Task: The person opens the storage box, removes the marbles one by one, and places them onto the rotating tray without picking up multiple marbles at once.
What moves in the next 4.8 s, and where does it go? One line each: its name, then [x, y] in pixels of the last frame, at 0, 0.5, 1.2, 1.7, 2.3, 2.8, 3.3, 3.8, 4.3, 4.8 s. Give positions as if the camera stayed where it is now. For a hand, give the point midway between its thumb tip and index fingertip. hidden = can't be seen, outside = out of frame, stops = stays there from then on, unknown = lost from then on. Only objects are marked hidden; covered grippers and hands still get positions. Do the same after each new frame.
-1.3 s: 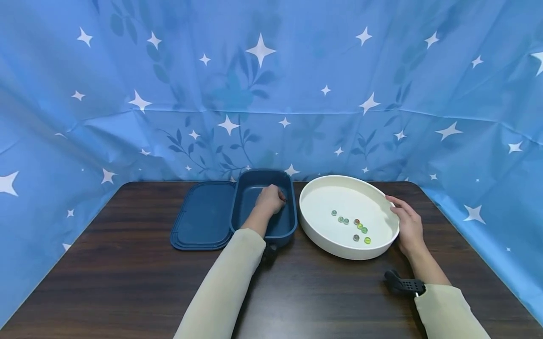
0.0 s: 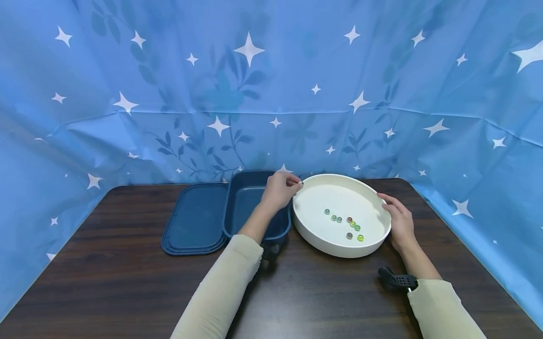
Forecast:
brownish glass marble: [301, 183] [322, 195] [322, 202] [335, 205] stops
greenish glass marble: hidden [276, 194] [276, 194] [276, 194] [276, 194] [276, 194] [277, 196] [278, 198] [286, 184] [311, 188]
left hand: [307, 185] [326, 196] [327, 207] [327, 196] [278, 184] [277, 195] [281, 199] [282, 199] [290, 185] [316, 189]

